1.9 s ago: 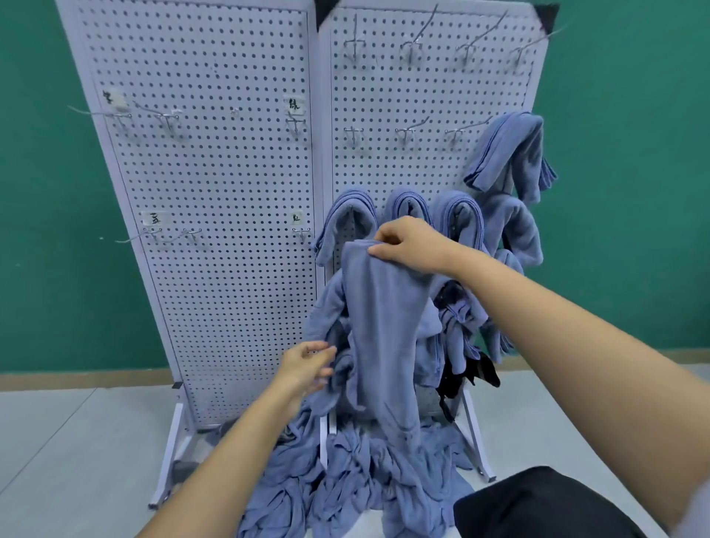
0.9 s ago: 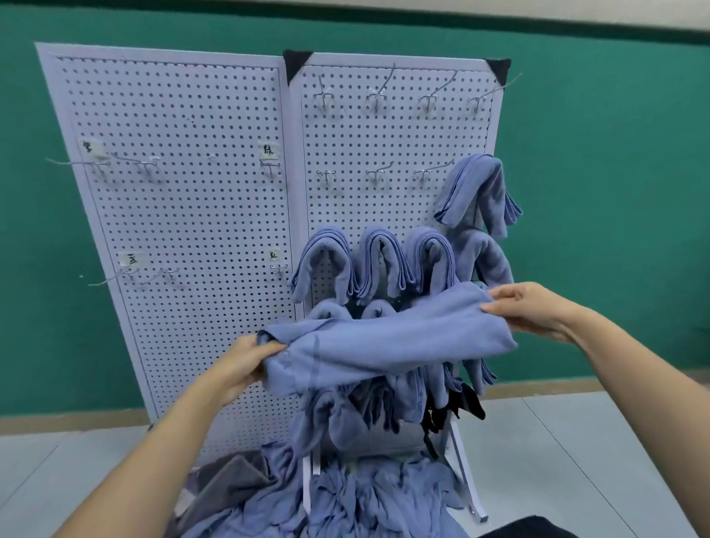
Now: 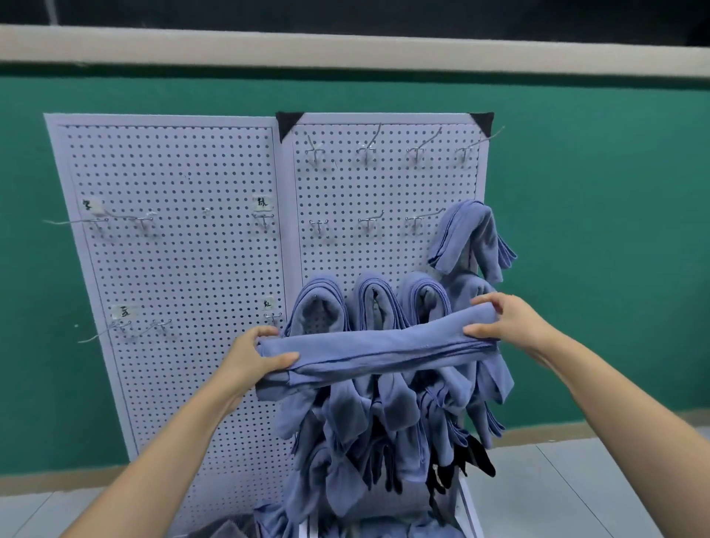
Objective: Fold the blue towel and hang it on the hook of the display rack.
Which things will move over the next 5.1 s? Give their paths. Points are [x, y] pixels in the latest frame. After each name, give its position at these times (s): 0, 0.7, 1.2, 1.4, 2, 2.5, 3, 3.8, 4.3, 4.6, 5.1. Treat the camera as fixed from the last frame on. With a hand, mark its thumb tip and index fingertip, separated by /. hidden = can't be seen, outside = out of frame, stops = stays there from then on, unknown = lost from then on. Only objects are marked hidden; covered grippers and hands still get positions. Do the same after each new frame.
blue towel: [379, 351] [426, 195] [438, 199] [444, 198] [447, 156] [447, 199] [452, 207] [401, 307] stops
left hand: [300, 353]/[284, 342] [353, 239]/[346, 232] [418, 228]/[400, 210] [412, 234]/[407, 219] [417, 188]/[415, 191] [416, 223]/[415, 196] [429, 231]/[416, 198] [350, 488]/[344, 511] outside outside outside
right hand: [462, 332]/[471, 313] [481, 140]/[500, 130] [460, 181]/[455, 186] [456, 211]/[455, 197] [456, 165]/[456, 172] [454, 223]/[445, 210] [444, 244]/[446, 237] [402, 522]/[399, 526] outside outside outside

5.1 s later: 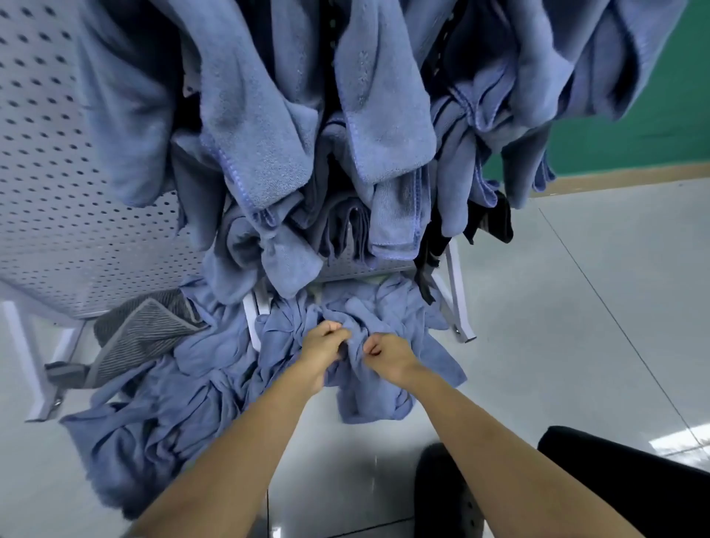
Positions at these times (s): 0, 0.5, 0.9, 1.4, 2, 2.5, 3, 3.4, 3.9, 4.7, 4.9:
blue towel: [353, 327] [297, 359] [178, 412] [124, 449] [73, 380] [170, 363] [202, 363] [207, 360] [201, 395] [114, 378] [138, 384]
left hand: [348, 334]/[346, 339] [280, 209]/[298, 230] [87, 229]/[124, 163] [59, 356]/[58, 407] outside outside outside outside outside outside outside
right hand: [371, 356]/[363, 358] [310, 324]/[300, 319] [246, 300]/[147, 222] [154, 275]/[137, 271] [181, 213]/[201, 330] [286, 97]/[259, 133] [375, 156]/[373, 165] [397, 187]/[428, 220] [387, 184]/[406, 202] [373, 166]/[402, 209] [346, 170]/[374, 201]

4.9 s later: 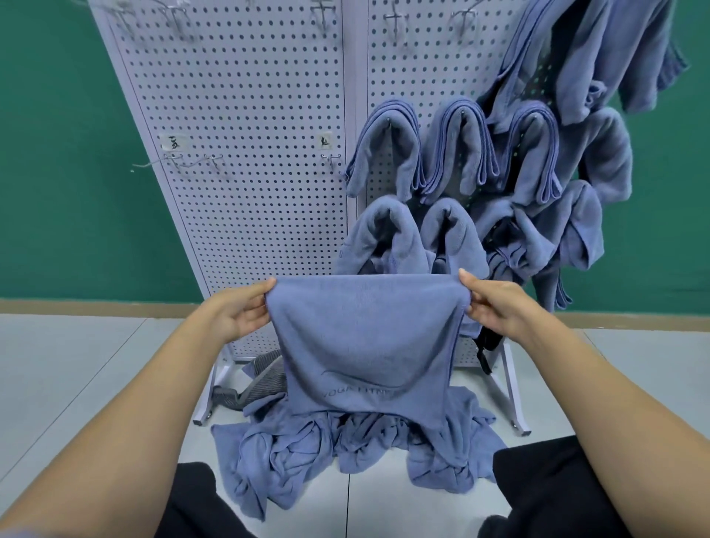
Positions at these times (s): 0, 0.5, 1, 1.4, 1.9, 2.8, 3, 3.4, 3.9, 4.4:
blue towel: [366, 342] [374, 338] [383, 347] [389, 326] [403, 279] [421, 230] [420, 229] [427, 206] [499, 39] outside
left hand: [280, 284]/[276, 289] [366, 273]/[368, 277] [375, 278]/[382, 272] [361, 269]/[377, 264] [371, 326]/[354, 317] [315, 227]/[321, 203] [301, 220]/[315, 197] [352, 193]/[346, 181] [395, 56]/[391, 61] [419, 28]/[415, 23]
right hand: [455, 274]/[464, 284] [382, 278]/[389, 282] [400, 281]/[389, 270] [384, 288]/[396, 283] [391, 195]/[421, 210] [541, 226]/[529, 214] [559, 219]/[540, 216] [533, 175]/[543, 185] outside outside

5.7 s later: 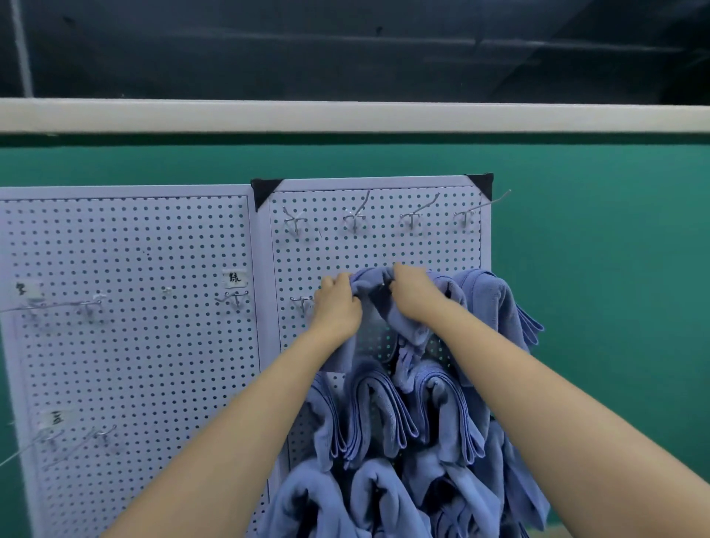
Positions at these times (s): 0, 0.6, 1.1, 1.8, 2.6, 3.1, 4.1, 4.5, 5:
blue towel: [373, 284] [374, 321] [339, 414] stops
left hand: [347, 297]/[351, 282] [356, 349]/[343, 318] outside outside outside outside outside outside outside
right hand: [399, 283]/[395, 291] [395, 366]/[401, 338] outside outside outside outside outside outside outside

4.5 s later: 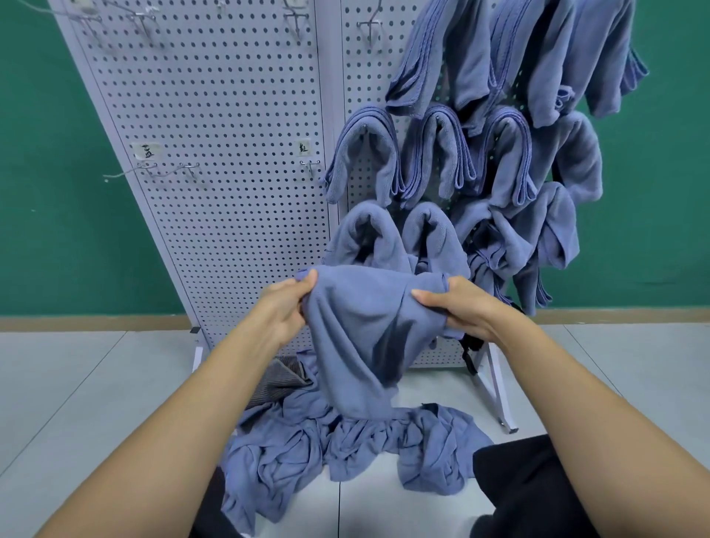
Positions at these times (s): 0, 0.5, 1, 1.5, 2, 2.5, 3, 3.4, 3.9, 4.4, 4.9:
blue towel: [366, 327] [376, 353] [354, 336] [360, 360] [354, 356] [354, 328] [368, 348] [374, 361] [376, 349] [404, 312] [446, 213]
left hand: [318, 274]/[323, 280] [287, 273]/[289, 279] [263, 267]/[267, 273] [267, 296]/[265, 283] [261, 307]/[267, 290] [257, 274]/[265, 279] [358, 277]/[361, 278] [368, 282]/[372, 280] [356, 289]/[369, 286] [356, 332]/[344, 325] [359, 300]/[367, 298]
right hand: [409, 288]/[408, 298] [462, 274]/[457, 289] [448, 273]/[436, 278] [448, 280]/[447, 274] [458, 302]/[452, 288] [446, 267]/[449, 278] [373, 286]/[377, 286] [385, 301]/[364, 287] [377, 308]/[387, 303] [389, 237]/[407, 246] [484, 121]/[486, 148]

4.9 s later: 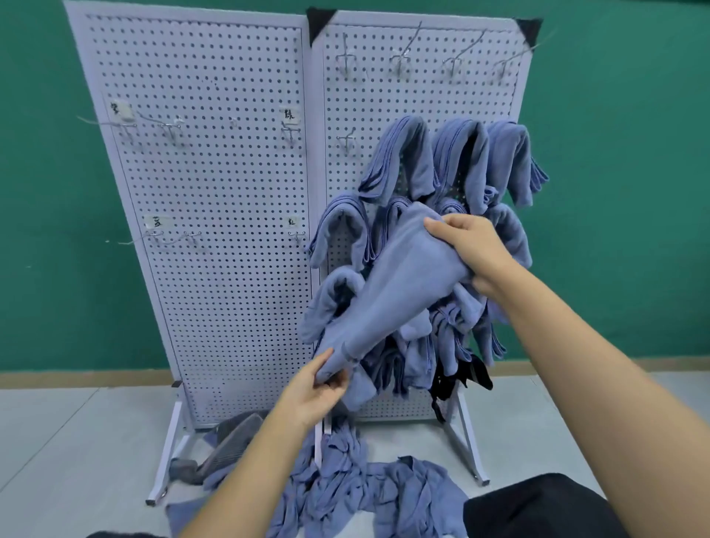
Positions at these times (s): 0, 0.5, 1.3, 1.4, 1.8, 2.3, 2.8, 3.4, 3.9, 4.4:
blue towel: [397, 286] [391, 351] [369, 300] [367, 287] [356, 191] [356, 132] [357, 133] [352, 119] [350, 140] [346, 170]
left hand: [335, 352]/[342, 350] [318, 373]/[317, 368] [304, 292]/[298, 268] [302, 284]/[297, 266] [284, 200]/[287, 201] [298, 157]/[303, 159] [355, 154]/[337, 129] [328, 127]/[337, 111] [337, 163]/[328, 144] [368, 381]/[369, 383]
right hand: [424, 220]/[427, 238] [452, 320]/[451, 325] [433, 291]/[441, 278] [433, 281]/[434, 261] [426, 148]/[426, 142] [418, 93]/[425, 72] [371, 144]/[381, 117] [375, 123]/[375, 126] [366, 183]/[377, 161] [411, 415]/[413, 417]

